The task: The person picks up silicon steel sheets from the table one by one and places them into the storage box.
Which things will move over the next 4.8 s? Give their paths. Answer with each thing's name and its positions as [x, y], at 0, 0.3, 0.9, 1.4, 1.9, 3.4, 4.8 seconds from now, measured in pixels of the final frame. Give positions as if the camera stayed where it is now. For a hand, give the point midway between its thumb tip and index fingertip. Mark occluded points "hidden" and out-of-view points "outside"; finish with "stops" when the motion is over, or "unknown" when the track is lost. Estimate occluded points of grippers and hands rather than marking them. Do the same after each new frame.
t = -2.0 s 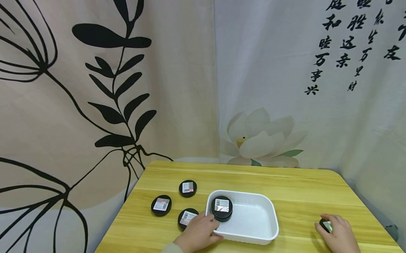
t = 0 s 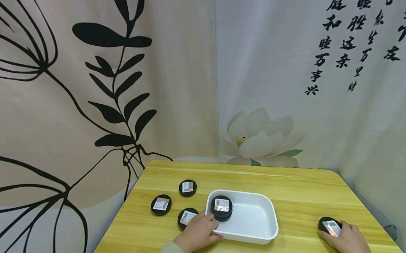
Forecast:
black round steel sheet with label: [331, 228] [331, 228] [331, 228] [331, 227] [329, 224] [326, 216] [305, 206]
right hand: [329, 231] [329, 232] [329, 232] [329, 230] [327, 227] [321, 216] [300, 204]

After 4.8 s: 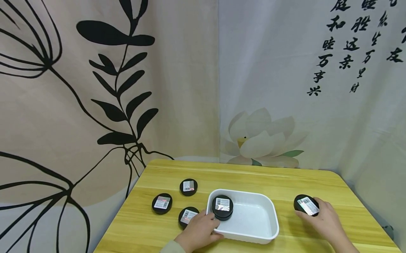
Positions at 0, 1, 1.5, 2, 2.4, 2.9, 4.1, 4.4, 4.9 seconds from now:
black round steel sheet with label: [306, 206] [291, 202] [283, 199] [275, 198] [270, 197] [262, 197] [246, 193] [243, 194] [240, 193]
right hand: [301, 204] [286, 200] [277, 198] [270, 197] [264, 197] [256, 197] [239, 193] [237, 193] [233, 194]

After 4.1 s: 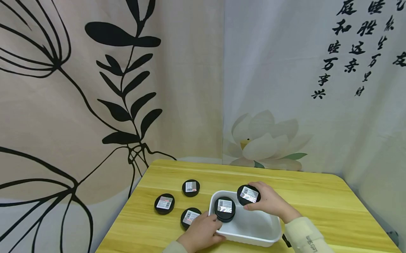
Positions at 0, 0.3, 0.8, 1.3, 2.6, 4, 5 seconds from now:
black round steel sheet with label: [249, 195] [246, 195] [242, 195] [239, 196] [230, 199] [226, 202] [225, 203]
right hand: [242, 195] [239, 195] [236, 196] [233, 196] [224, 200] [219, 203] [218, 204]

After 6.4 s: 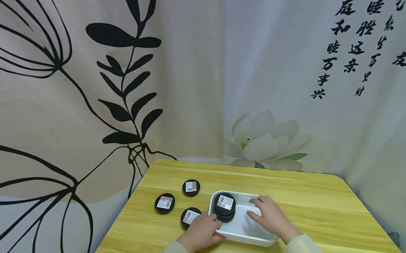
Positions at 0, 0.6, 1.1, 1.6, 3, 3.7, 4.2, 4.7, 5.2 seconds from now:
left hand: [218, 236] [218, 236] [218, 236] [218, 236] [218, 236] [218, 235] [218, 235] [219, 225] [212, 222]
right hand: [244, 207] [259, 221] [259, 226] [257, 235] [262, 245] stops

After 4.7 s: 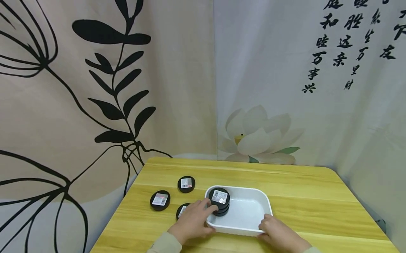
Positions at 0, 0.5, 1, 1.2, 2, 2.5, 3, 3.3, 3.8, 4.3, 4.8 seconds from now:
black round steel sheet with label: [184, 212] [184, 212] [184, 212] [184, 212] [184, 212] [189, 212] [189, 213] [189, 213] [189, 211] [190, 205] [196, 200]
left hand: [214, 220] [206, 217] [198, 216] [196, 214] [194, 211] [189, 212] [186, 214] [186, 215] [186, 212] [187, 206] [192, 201]

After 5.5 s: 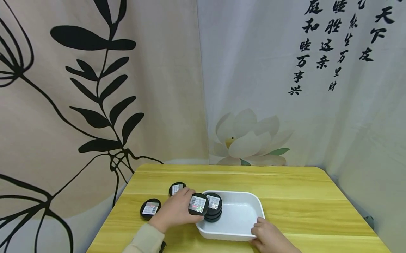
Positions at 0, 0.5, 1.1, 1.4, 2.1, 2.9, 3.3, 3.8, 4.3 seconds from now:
black round steel sheet with label: [198, 204] [208, 203] [217, 201] [223, 201] [230, 202] [234, 202] [239, 201] [242, 205] [244, 208]
left hand: [196, 204] [205, 202] [215, 201] [220, 200] [227, 202] [230, 202] [235, 203] [239, 207] [240, 209]

